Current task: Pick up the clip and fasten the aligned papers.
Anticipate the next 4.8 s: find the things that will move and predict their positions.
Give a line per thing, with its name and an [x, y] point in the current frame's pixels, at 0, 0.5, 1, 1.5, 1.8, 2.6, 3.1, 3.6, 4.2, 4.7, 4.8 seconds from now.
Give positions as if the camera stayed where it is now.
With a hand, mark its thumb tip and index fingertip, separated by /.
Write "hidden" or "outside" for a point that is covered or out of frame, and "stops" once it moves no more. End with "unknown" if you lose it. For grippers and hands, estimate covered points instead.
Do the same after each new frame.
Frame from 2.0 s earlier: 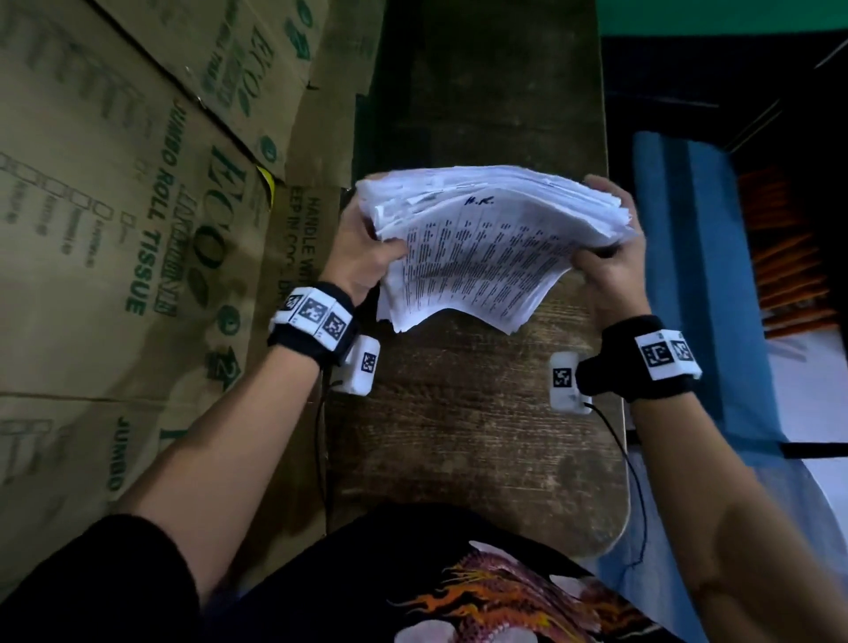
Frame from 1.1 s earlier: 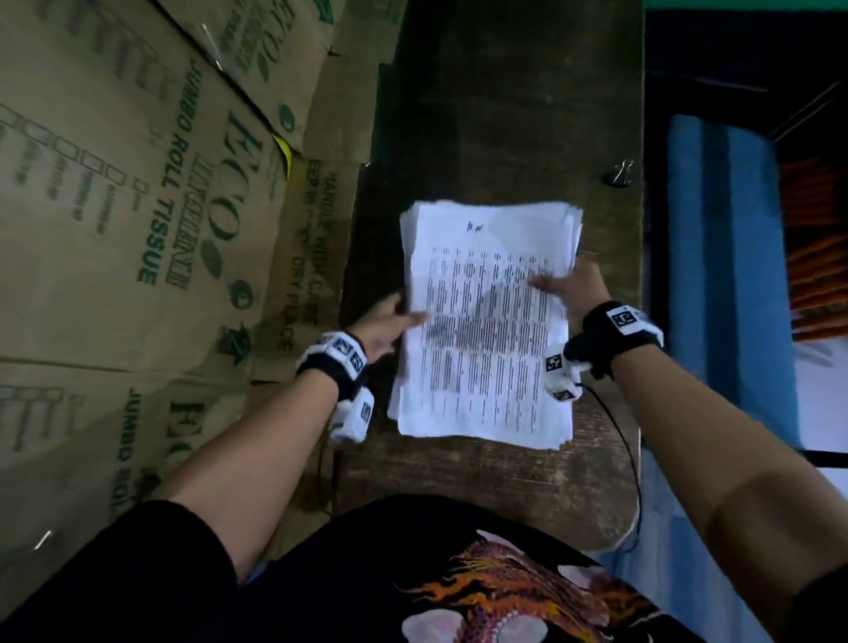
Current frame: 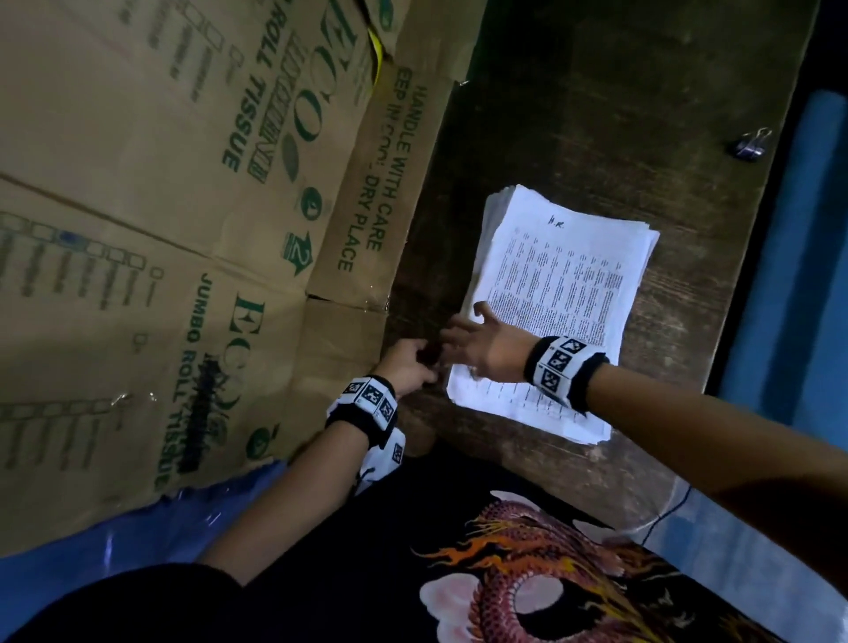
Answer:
left hand: [437, 381]/[440, 355] [442, 379]/[444, 364] [439, 371]/[444, 358] [454, 397]/[452, 377] [466, 415]/[447, 377] [436, 390]/[446, 382] [438, 389]/[446, 375] [434, 391]/[441, 370] [489, 337]/[457, 331] [480, 231]/[449, 229] [509, 239]/[473, 233]
right hand: [511, 379]/[469, 366] [516, 378]/[475, 371] [502, 372]/[460, 365] [473, 359]/[430, 345] [479, 367]/[445, 358] [485, 371]/[441, 370] [483, 356]/[453, 370] [472, 371]/[434, 371] [586, 359]/[618, 360] [651, 270]/[649, 280] [608, 255]/[624, 266]

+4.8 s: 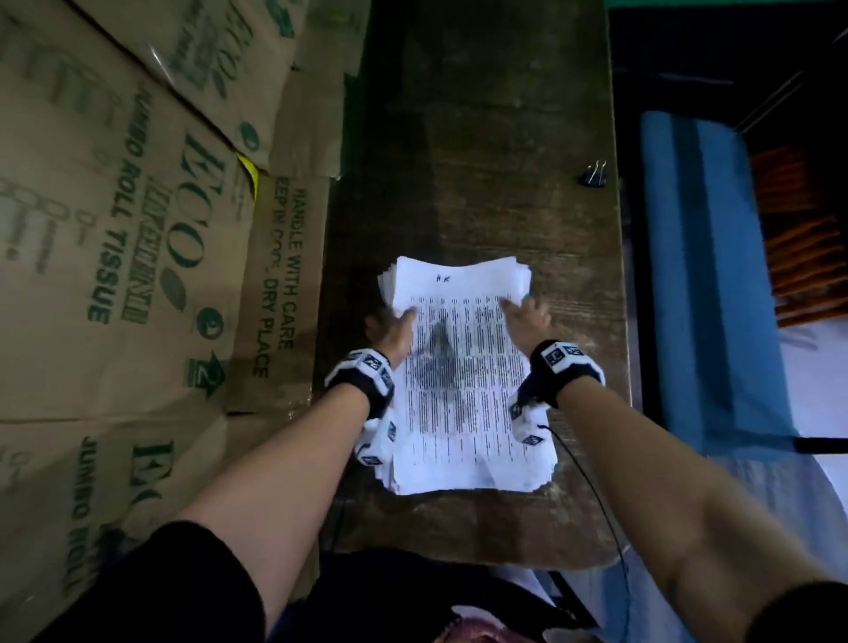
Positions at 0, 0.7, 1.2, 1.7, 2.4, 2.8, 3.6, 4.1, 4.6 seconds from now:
stack of printed white papers: [462, 371] [465, 379] [498, 232] [487, 246] [484, 243] [487, 254] [462, 282] [460, 328] [458, 307]
left hand: [410, 308]/[379, 308] [434, 345]/[401, 334] [412, 242]/[406, 221] [398, 264]/[397, 217] [424, 240]/[410, 207] [400, 272]/[385, 139] [355, 269]/[347, 235] [352, 318]/[342, 293] [367, 291]/[352, 272]
right hand: [504, 298]/[525, 302] [494, 342]/[495, 331] [567, 252]/[583, 224] [566, 265]/[574, 214] [539, 247]/[558, 219] [517, 227]/[528, 219] [534, 313]/[541, 271] [590, 295]/[590, 282] [545, 316]/[550, 294]

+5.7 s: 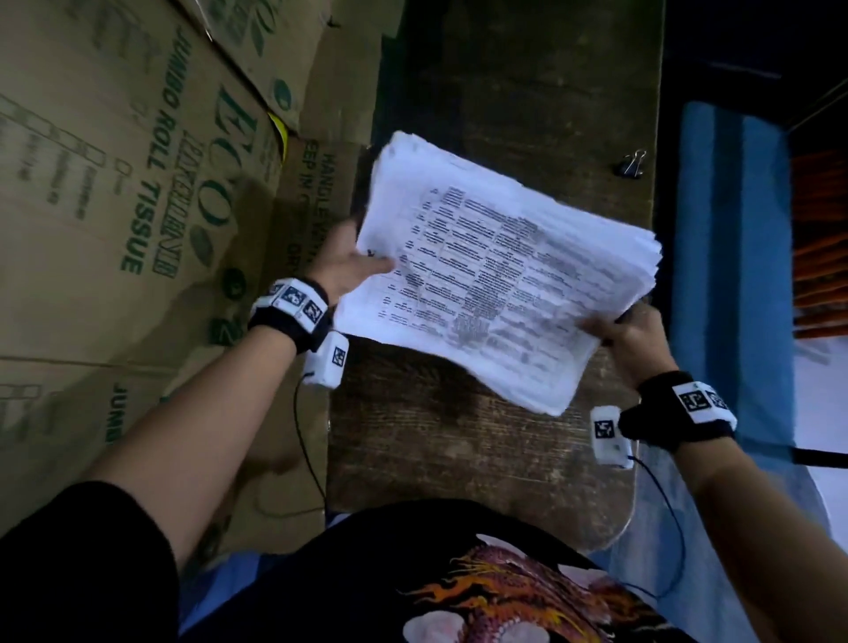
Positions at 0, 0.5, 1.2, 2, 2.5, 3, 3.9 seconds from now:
stack of printed white papers: [493, 274] [480, 334] [495, 340] [483, 339] [482, 340] [478, 350] [476, 353]
left hand: [397, 263]/[392, 234] [441, 281]/[447, 250] [449, 268]/[440, 250] [438, 271]/[440, 266] [427, 354]/[395, 344] [433, 411]/[408, 395] [429, 264]/[411, 268]
right hand: [573, 317]/[584, 299] [568, 346]/[597, 357] [534, 285]/[537, 285] [543, 281]/[549, 267] [529, 336]/[553, 335] [511, 404]/[547, 397] [531, 262]/[556, 268]

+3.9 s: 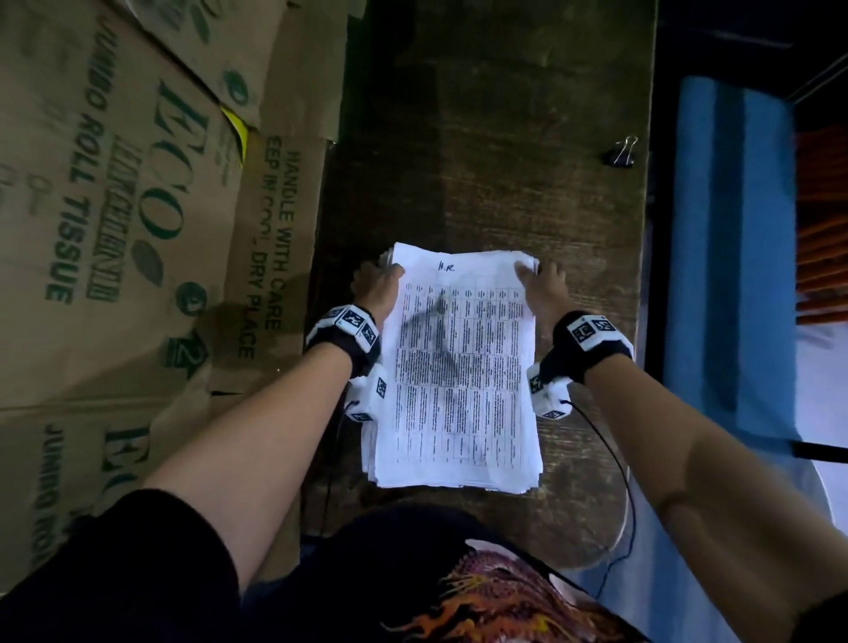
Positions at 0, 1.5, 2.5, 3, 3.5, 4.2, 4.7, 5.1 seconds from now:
black binder clip: [621, 155] [621, 155] [616, 153] [573, 170] [470, 238] [458, 238] [460, 245] [456, 256]
left hand: [402, 270]/[385, 274] [404, 264]/[417, 240] [414, 279]/[420, 246] [430, 289]/[437, 252] [426, 266]/[435, 245] [419, 275]/[427, 259] stops
right hand: [513, 264]/[542, 267] [518, 258]/[526, 239] [621, 153]/[637, 143] [573, 167]/[586, 170] [475, 251]/[473, 234] [458, 245]/[464, 229] [457, 248]/[466, 231] [452, 257]/[462, 244]

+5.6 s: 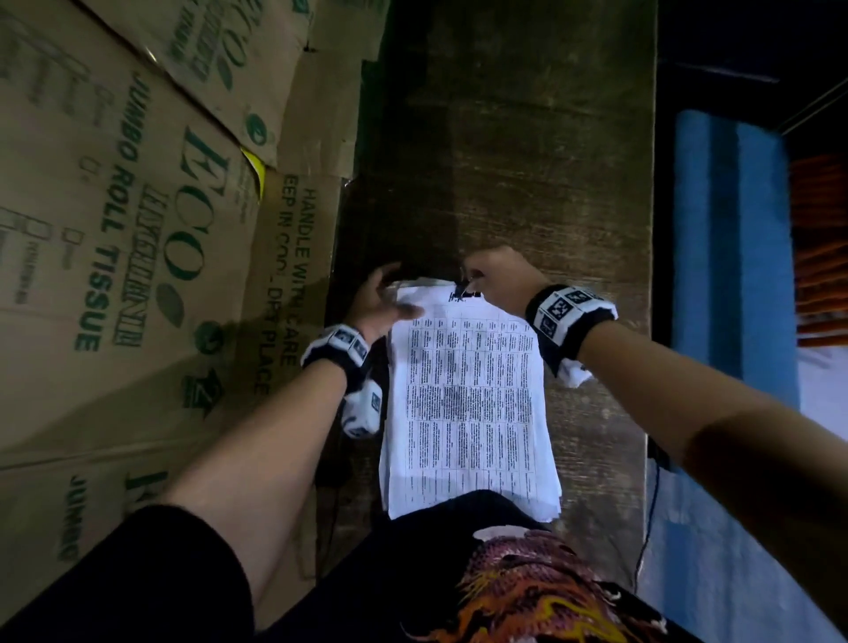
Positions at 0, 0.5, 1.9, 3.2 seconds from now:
stack of printed white papers: [468, 400] [469, 393] [531, 263] [583, 189]
black binder clip: [465, 289] [470, 282] [530, 160] [600, 98]
left hand: [426, 314]/[410, 277] [429, 308]/[422, 299] [510, 271]/[474, 245] [573, 220]/[550, 178]
right hand: [479, 284]/[477, 288] [473, 329]/[480, 305] [566, 293]/[573, 289] [596, 213]/[620, 185]

